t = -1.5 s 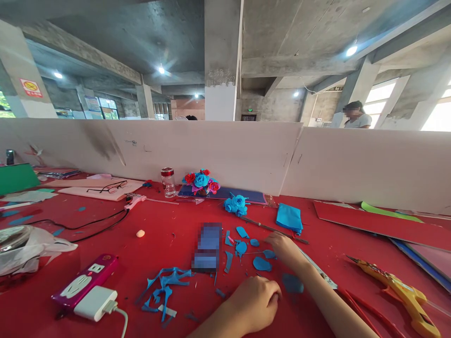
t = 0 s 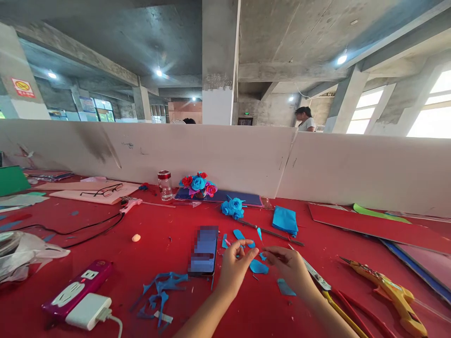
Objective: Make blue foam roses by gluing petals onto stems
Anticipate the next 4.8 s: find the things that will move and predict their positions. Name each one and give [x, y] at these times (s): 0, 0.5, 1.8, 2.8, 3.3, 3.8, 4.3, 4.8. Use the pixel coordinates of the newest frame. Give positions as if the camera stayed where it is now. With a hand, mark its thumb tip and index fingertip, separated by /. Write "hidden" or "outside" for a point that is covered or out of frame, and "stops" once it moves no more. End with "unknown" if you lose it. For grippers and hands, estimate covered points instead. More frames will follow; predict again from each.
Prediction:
thin stick stem with blue foam petal tip: [261, 238] [256, 249] [270, 239] [255, 255] [255, 259] stops
left hand: [256, 247]/[254, 245] [252, 244]/[254, 248] [248, 237]/[252, 237] [248, 256]/[248, 253] [247, 258]/[248, 256] [244, 259]/[248, 258] [245, 261]/[248, 262] [243, 256]/[246, 257]
right hand: [264, 251]/[260, 251] [260, 260]/[256, 260] [272, 247]/[271, 255] [263, 264]/[258, 269] [263, 266]/[259, 271] [263, 268]/[259, 274] [264, 269]/[260, 276] [264, 266]/[259, 271]

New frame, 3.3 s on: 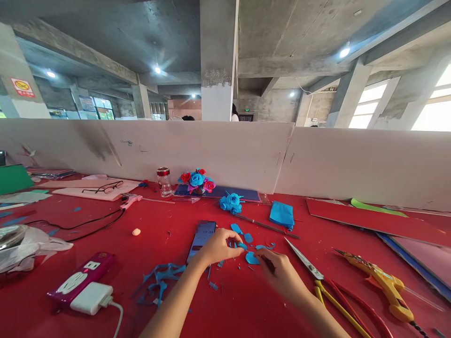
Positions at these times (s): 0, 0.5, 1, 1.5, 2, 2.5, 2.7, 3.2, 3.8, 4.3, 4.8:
left hand: [243, 250]/[244, 248] [240, 251]/[244, 250] [241, 253]/[244, 254] [239, 249]/[242, 250] [242, 247]/[245, 246] [246, 245]/[246, 248] [245, 237]/[246, 242] [254, 242]/[256, 247] [258, 244]/[257, 244] [261, 246]/[259, 244] [254, 239]/[254, 242]
right hand: [258, 257]/[254, 262] [258, 259]/[254, 265] [259, 260]/[256, 267] [260, 257]/[255, 262] [261, 257]/[255, 259] [261, 256]/[255, 258] [259, 255]/[255, 260] [261, 246]/[257, 248] [259, 249]/[258, 253] [257, 252]/[257, 259] [257, 253]/[257, 259]

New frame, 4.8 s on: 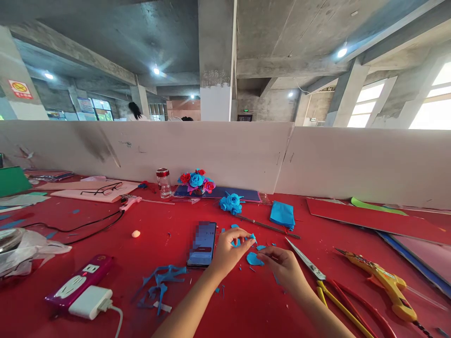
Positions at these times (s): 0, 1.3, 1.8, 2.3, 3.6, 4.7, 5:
right hand: [258, 253]/[258, 260] [257, 255]/[256, 265] [256, 255]/[255, 266] [256, 255]/[260, 270] [257, 255]/[262, 270] [256, 256]/[256, 270] [256, 258]/[255, 273]

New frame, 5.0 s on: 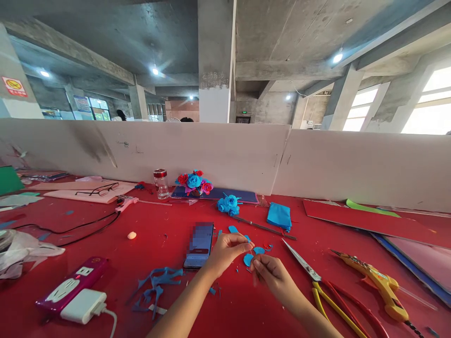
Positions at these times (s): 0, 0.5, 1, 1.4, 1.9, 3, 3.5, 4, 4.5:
thin stick stem with blue foam petal tip: [251, 248] [249, 247] [248, 247] [250, 248] [252, 239] [239, 233] [251, 235] [258, 230] [253, 233]
left hand: [253, 244]/[254, 249] [250, 242]/[245, 249] [248, 237]/[245, 246] [248, 237]/[245, 244] [238, 227]/[241, 231] [243, 231]/[242, 235] [240, 232]/[244, 236] [236, 253]/[237, 246] [248, 245]/[253, 245]
right hand: [253, 259]/[252, 275] [251, 259]/[253, 266] [254, 261]/[252, 272] [254, 262]/[251, 276] [255, 254]/[248, 262] [252, 255]/[249, 260] [249, 259]/[249, 265] [255, 251]/[254, 260] [252, 255]/[251, 261]

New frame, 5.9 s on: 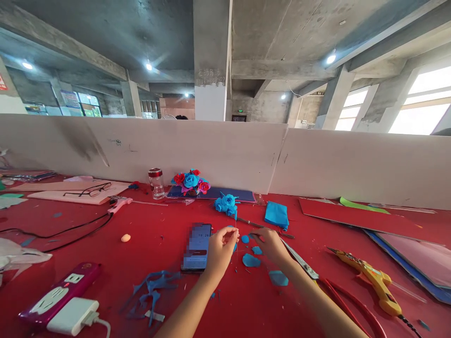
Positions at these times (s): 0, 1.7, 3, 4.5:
thin stick stem with blue foam petal tip: [235, 223] [246, 226] [247, 234] [254, 241]
yellow hot glue gun: [371, 278] hidden [301, 244] [295, 254]
left hand: [238, 231]/[239, 232] [241, 233]/[245, 236] [246, 241]/[245, 248] [245, 250]/[244, 255]

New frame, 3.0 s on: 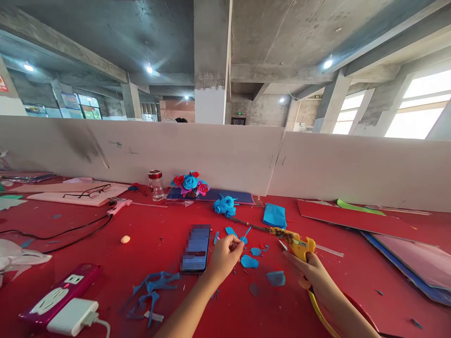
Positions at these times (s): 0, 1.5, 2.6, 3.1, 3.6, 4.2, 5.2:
thin stick stem with blue foam petal tip: [245, 235] [252, 243] [250, 240] [244, 233] [235, 228] [228, 227] [231, 229]
yellow hot glue gun: [297, 244] [291, 255] [290, 255] [336, 247] [353, 267] stops
left hand: [245, 242]/[243, 249] [243, 251]/[243, 256] [242, 250]/[242, 253] [240, 242]/[240, 247] [233, 236]/[234, 242] [226, 235]/[228, 241] [229, 237]/[230, 243]
right hand: [283, 249]/[299, 264] [278, 260]/[287, 266] [281, 264]/[286, 266] [323, 251]/[330, 258] [299, 255]/[297, 264] [248, 247]/[246, 251] [251, 250]/[248, 254]

